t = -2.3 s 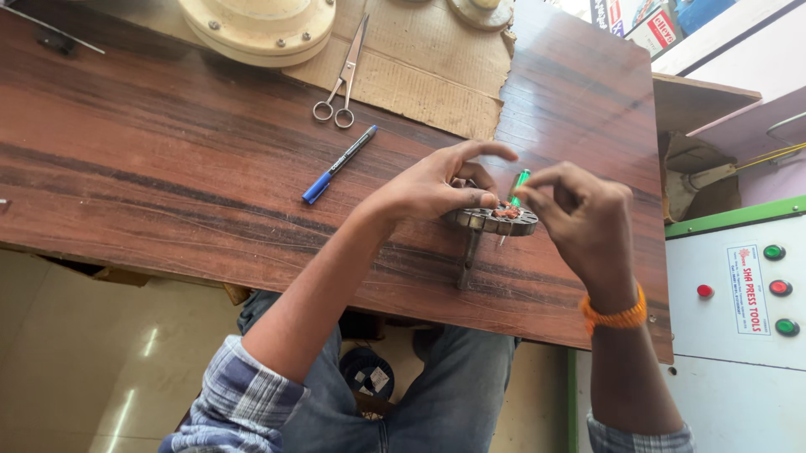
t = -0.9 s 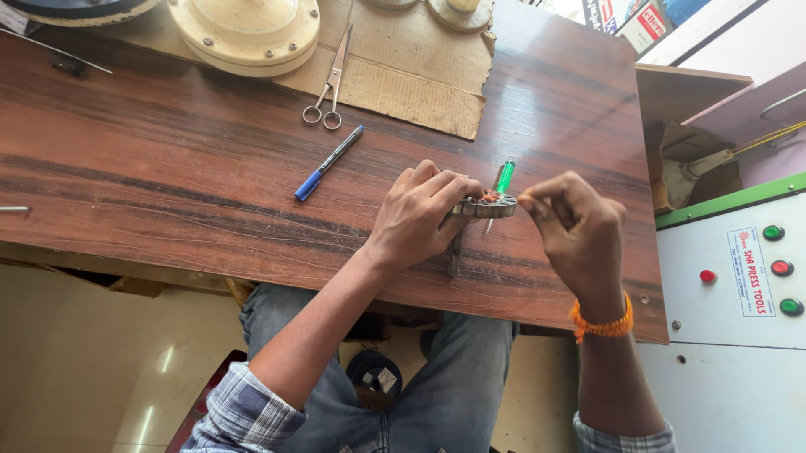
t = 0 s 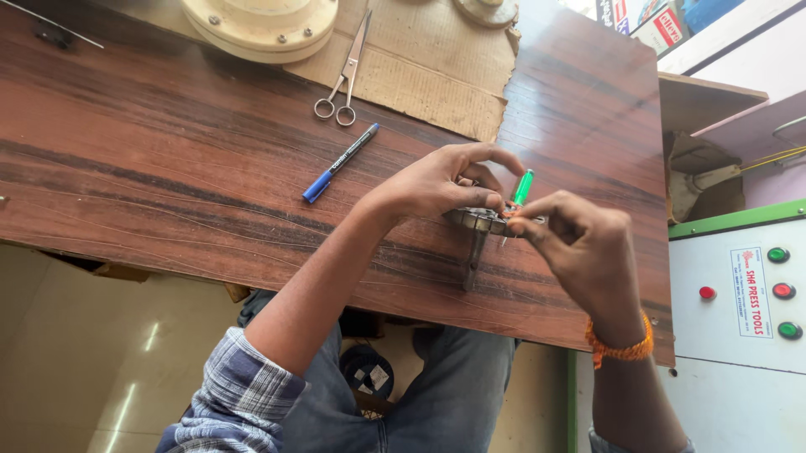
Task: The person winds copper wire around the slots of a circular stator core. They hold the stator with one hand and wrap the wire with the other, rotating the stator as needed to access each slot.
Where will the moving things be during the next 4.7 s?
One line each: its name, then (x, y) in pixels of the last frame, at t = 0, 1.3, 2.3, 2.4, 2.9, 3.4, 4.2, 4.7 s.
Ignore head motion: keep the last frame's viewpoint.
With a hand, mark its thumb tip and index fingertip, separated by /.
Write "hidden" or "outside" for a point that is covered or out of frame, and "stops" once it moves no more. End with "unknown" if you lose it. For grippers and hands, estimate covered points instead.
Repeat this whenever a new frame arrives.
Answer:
thin copper wire: (506, 218) (528, 189) (501, 236) (494, 244) (544, 244) (528, 182) (517, 179) (498, 241)
left hand: (500, 210)/(520, 172) (495, 234)/(505, 199) (504, 207)/(525, 173) (504, 214)/(522, 178) (496, 227)/(509, 198) (499, 238)/(505, 202) (514, 205)/(529, 138) (508, 200)/(525, 170)
right hand: (516, 221)/(521, 214) (538, 179)/(543, 181) (505, 243)/(508, 236) (490, 255)/(493, 246) (557, 246)/(560, 243) (533, 173)/(537, 172) (525, 166)/(535, 164) (497, 247)/(503, 244)

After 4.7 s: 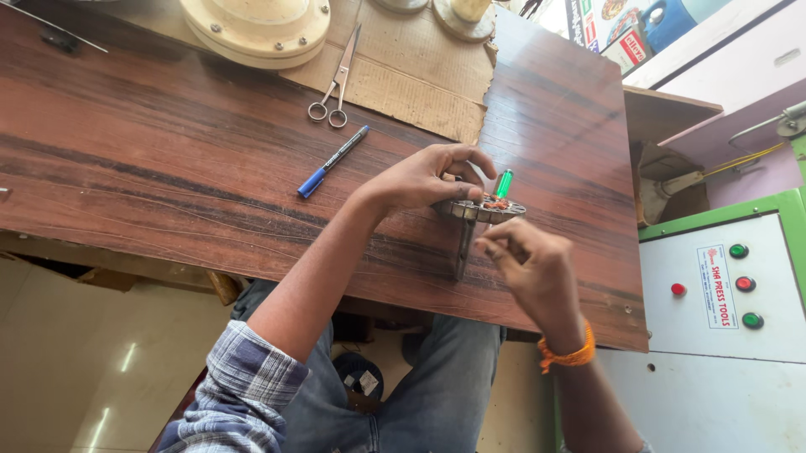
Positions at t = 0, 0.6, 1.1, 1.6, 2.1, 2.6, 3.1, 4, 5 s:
thin copper wire: (480, 237) (531, 241) (508, 198) (486, 170) (501, 189) (468, 249) (531, 235) (497, 169) (488, 260)
left hand: (488, 198)/(503, 171) (481, 224)/(491, 200) (477, 226)/(489, 196) (481, 182)/(463, 121) (489, 199)/(504, 144) (489, 216)/(499, 172) (487, 224)/(499, 197) (511, 185)/(502, 116) (493, 227)/(506, 196)
right hand: (479, 242)/(485, 239) (541, 243)/(546, 242) (519, 192)/(525, 195) (489, 162)/(496, 159) (508, 181)/(515, 178) (469, 252)/(473, 246) (547, 241)/(551, 238) (500, 161)/(511, 158) (498, 261)/(495, 254)

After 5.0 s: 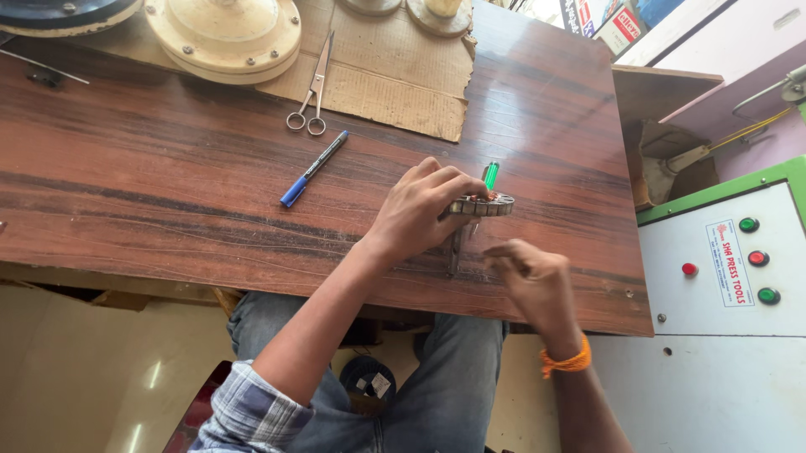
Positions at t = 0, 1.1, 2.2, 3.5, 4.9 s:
thin copper wire: (480, 255) (482, 169) (460, 252) (482, 171) (511, 244)
left hand: (480, 223)/(490, 191) (481, 165)/(455, 112) (477, 213)/(496, 170) (474, 159)/(464, 127) (479, 218)/(486, 189)
right hand: (490, 256)/(487, 250) (483, 165)/(488, 160) (463, 254)/(463, 250) (482, 164)/(492, 161) (520, 249)/(519, 244)

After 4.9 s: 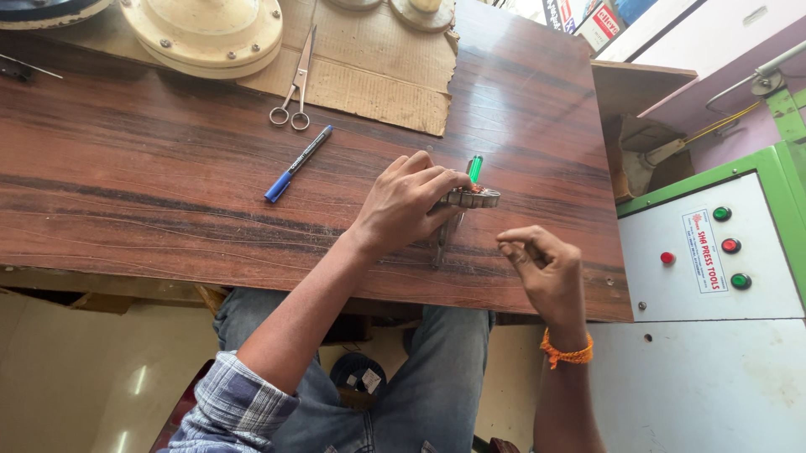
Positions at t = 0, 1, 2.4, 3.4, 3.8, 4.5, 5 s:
thin copper wire: (494, 238) (466, 167) (465, 247) (471, 168) (483, 171) (462, 250) (512, 203)
left hand: (462, 213)/(468, 184) (452, 171)/(444, 130) (465, 222)/(485, 184) (455, 161)/(447, 130) (478, 185)/(483, 135) (475, 219)/(489, 182) (468, 212)/(477, 181)
right hand: (503, 243)/(502, 238) (468, 159)/(475, 157) (474, 249)/(470, 244) (478, 160)/(481, 156) (489, 163)/(496, 160) (466, 253)/(466, 249) (522, 200)/(527, 200)

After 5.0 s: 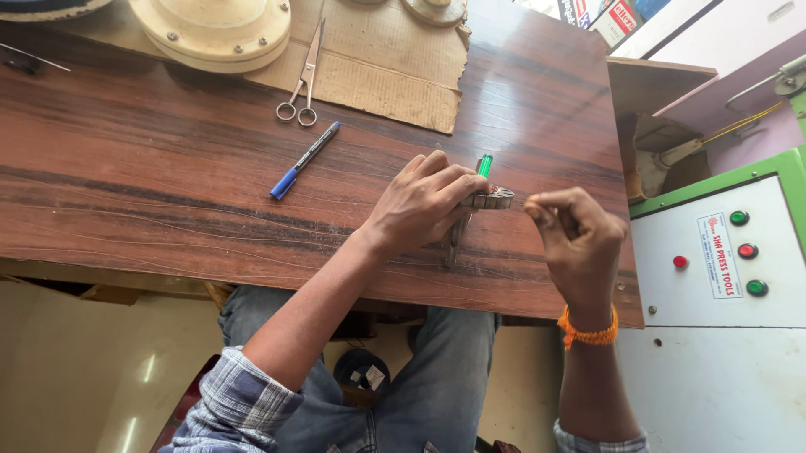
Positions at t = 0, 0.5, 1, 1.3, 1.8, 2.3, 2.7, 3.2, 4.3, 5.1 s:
circular stator core with shaft: (477, 200) (477, 202) (473, 204) (472, 201) (480, 199) (462, 196) (435, 181) (429, 183) (438, 192) (442, 193)
thin copper wire: (520, 205) (482, 166) (489, 169) (478, 215) (453, 244) (452, 238) (442, 240) (450, 232) (472, 234) (441, 226)
left hand: (475, 213)/(485, 182) (467, 197)/(471, 161) (481, 188)/(486, 123) (472, 187)/(483, 169) (472, 220)/(489, 187) (451, 207)/(471, 184) (426, 193)/(444, 165) (421, 194)/(436, 146) (431, 216)/(446, 178) (428, 207)/(445, 177)
right hand: (531, 203)/(536, 202) (487, 154)/(493, 153) (495, 159)/(503, 158) (482, 217)/(487, 213) (456, 245)/(458, 243) (454, 242)/(457, 245) (447, 247)/(449, 242) (458, 235)/(457, 233) (483, 236)/(478, 237) (440, 229)/(436, 227)

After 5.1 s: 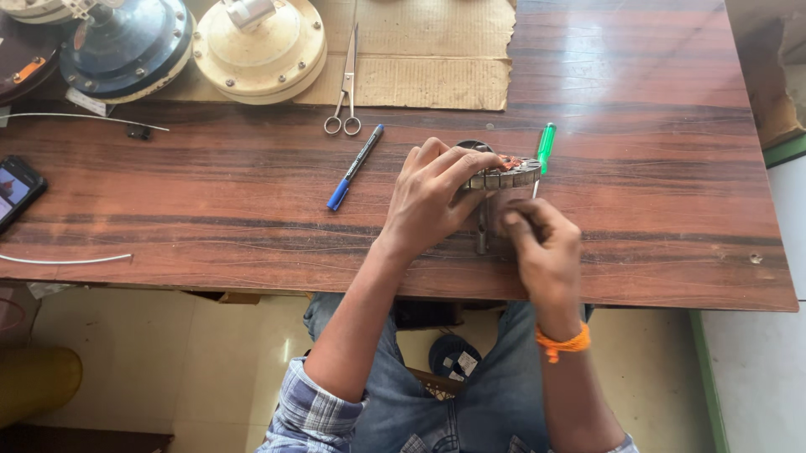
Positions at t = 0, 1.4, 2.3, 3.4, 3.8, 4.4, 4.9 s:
thin copper wire: (506, 211) (508, 106) (560, 149) (490, 237) (537, 231) (547, 158) (519, 98)
left hand: (486, 194)/(498, 160) (498, 183)/(497, 152) (497, 129)/(492, 71) (498, 151)/(513, 121) (513, 184)/(518, 149) (500, 186)/(514, 151) (505, 187)/(520, 151)
right hand: (505, 215)/(500, 213) (527, 110)/(514, 95) (583, 132)/(576, 134) (503, 241)/(493, 234) (549, 241)/(542, 228) (563, 153)/(556, 154) (523, 82)/(522, 82)

